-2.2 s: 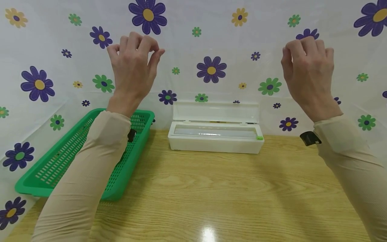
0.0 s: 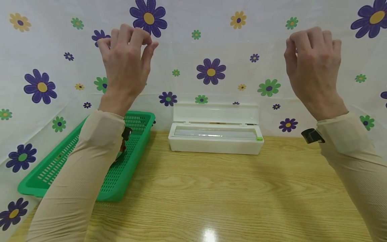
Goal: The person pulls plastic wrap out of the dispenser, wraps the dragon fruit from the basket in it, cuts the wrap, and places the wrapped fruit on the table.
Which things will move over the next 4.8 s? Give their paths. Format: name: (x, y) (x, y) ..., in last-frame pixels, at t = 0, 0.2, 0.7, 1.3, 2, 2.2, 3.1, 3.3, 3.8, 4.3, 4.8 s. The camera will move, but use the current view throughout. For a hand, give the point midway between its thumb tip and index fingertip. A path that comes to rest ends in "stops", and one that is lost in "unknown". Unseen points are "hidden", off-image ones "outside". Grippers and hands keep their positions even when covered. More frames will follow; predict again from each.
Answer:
clear plastic wrap sheet: (219, 87) (219, 86) (218, 85) (219, 84) (218, 91) (218, 94) (219, 106) (219, 109) (217, 124) (217, 139) (218, 151)
left hand: (150, 45) (149, 44) (146, 43) (143, 43) (140, 61) (140, 64) (148, 83) (150, 89) (155, 106) (161, 123) (164, 141)
right hand: (280, 45) (281, 43) (281, 42) (284, 41) (286, 60) (285, 64) (278, 82) (275, 89) (268, 106) (263, 121) (263, 138)

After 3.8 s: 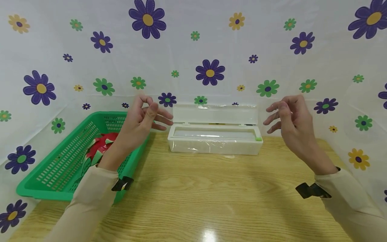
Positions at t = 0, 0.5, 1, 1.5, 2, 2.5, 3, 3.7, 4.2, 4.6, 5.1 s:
clear plastic wrap sheet: (216, 125) (216, 139) (217, 152) (217, 163) (217, 167) (217, 167) (216, 171) (216, 179) (215, 184) stops
left hand: (155, 107) (160, 124) (163, 142) (164, 156) (169, 156) (172, 156) (169, 162) (177, 193) (178, 200) (171, 199) (170, 196)
right hand: (267, 106) (262, 122) (262, 138) (259, 153) (258, 154) (257, 158) (252, 171) (247, 203) (245, 208) stops

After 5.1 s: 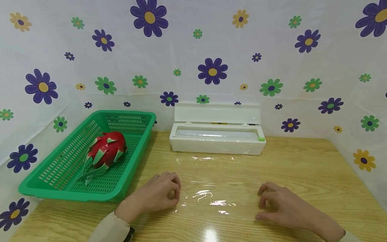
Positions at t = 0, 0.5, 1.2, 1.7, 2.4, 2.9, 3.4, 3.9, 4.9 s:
left hand: (171, 196) (168, 188) (172, 171) (167, 157) (148, 139) (139, 136) (132, 134) (126, 130) (124, 143)
right hand: (248, 208) (245, 196) (241, 199) stops

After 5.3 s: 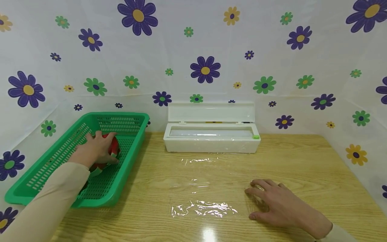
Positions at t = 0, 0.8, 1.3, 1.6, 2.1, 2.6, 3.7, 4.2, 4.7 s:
red dragon fruit: (100, 153) (99, 152) (99, 152) (98, 149) (98, 144) (100, 138) (117, 132) (125, 132) (133, 133)
left hand: (116, 145) (116, 146) (115, 145) (114, 143) (113, 140) (113, 135) (128, 131) (135, 132) (143, 134)

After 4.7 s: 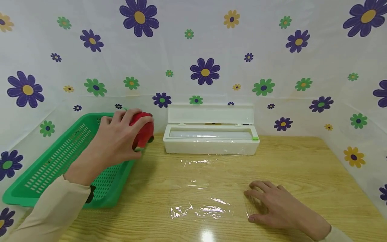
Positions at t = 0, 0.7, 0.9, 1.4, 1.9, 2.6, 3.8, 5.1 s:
red dragon fruit: (134, 133) (145, 135) (149, 136) (160, 141) (173, 148) (184, 151) (214, 165) (219, 167)
left hand: (143, 135) (153, 138) (156, 139) (168, 145) (178, 153) (189, 158) (216, 171) (223, 171)

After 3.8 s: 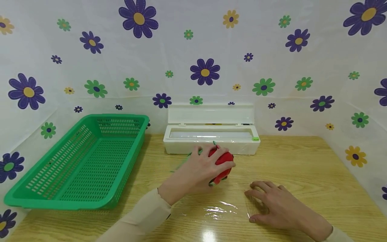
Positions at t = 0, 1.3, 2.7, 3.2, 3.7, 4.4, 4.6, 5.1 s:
clear plastic wrap sheet: (210, 186) (210, 186) (213, 186) (213, 181) (213, 177) (214, 175) stops
left hand: (217, 171) (224, 172) (173, 214) (175, 198) (176, 182) (178, 176) (177, 176) (177, 172)
right hand: (237, 201) (237, 201) (237, 199) (242, 191) (242, 197) (242, 208) (242, 206) (246, 200)

